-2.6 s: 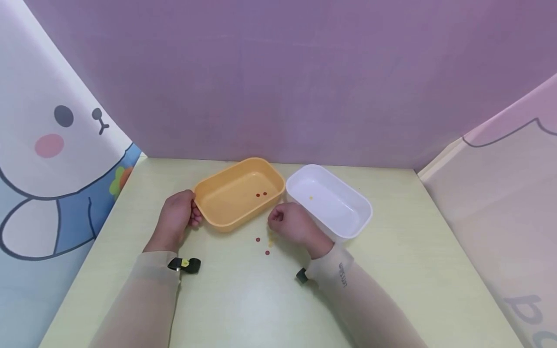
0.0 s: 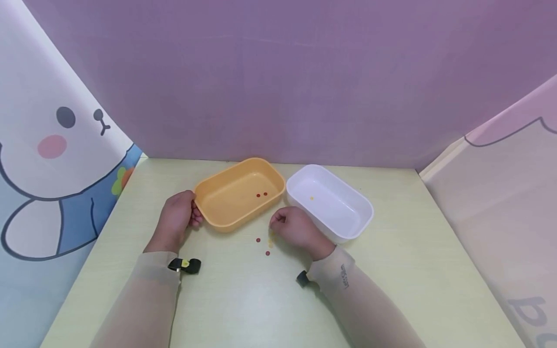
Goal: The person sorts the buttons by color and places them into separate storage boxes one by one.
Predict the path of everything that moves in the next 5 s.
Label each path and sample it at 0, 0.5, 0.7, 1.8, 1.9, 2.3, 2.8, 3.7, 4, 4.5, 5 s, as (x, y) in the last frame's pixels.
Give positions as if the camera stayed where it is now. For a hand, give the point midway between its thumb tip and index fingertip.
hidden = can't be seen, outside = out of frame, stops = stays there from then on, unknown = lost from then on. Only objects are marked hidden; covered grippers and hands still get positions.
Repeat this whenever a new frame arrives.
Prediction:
small yellow button: (271, 226) (271, 225) (271, 224) (295, 200) (298, 198) (313, 188) (320, 184) (321, 182) (308, 192) stops
right hand: (270, 226) (271, 225) (272, 224) (296, 200) (300, 197) (315, 188) (320, 184) (323, 183) (323, 183) (321, 182) (316, 186)

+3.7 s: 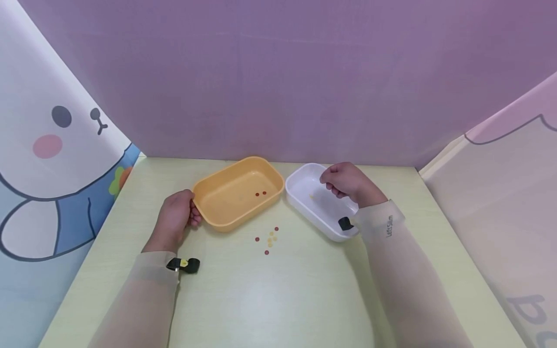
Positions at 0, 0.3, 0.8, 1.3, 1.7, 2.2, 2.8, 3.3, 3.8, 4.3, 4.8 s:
small yellow button: (320, 182) (307, 191) stops
right hand: (322, 182) (322, 183) (320, 182) (315, 185) (306, 194) (295, 207) (281, 219) (277, 227) stops

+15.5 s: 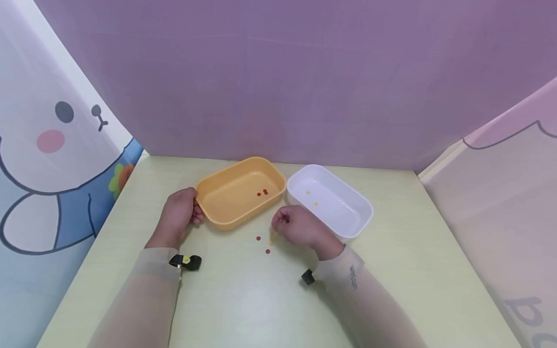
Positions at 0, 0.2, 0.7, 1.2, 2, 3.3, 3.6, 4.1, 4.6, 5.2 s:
small yellow button: (272, 233) (272, 233) (272, 233) (272, 233) (273, 233) (275, 233) (276, 234) (279, 230) (288, 220) (302, 203)
right hand: (272, 226) (274, 229) (272, 231) (272, 232) (273, 233) (276, 232) (278, 232) (279, 229) (288, 220) (304, 202)

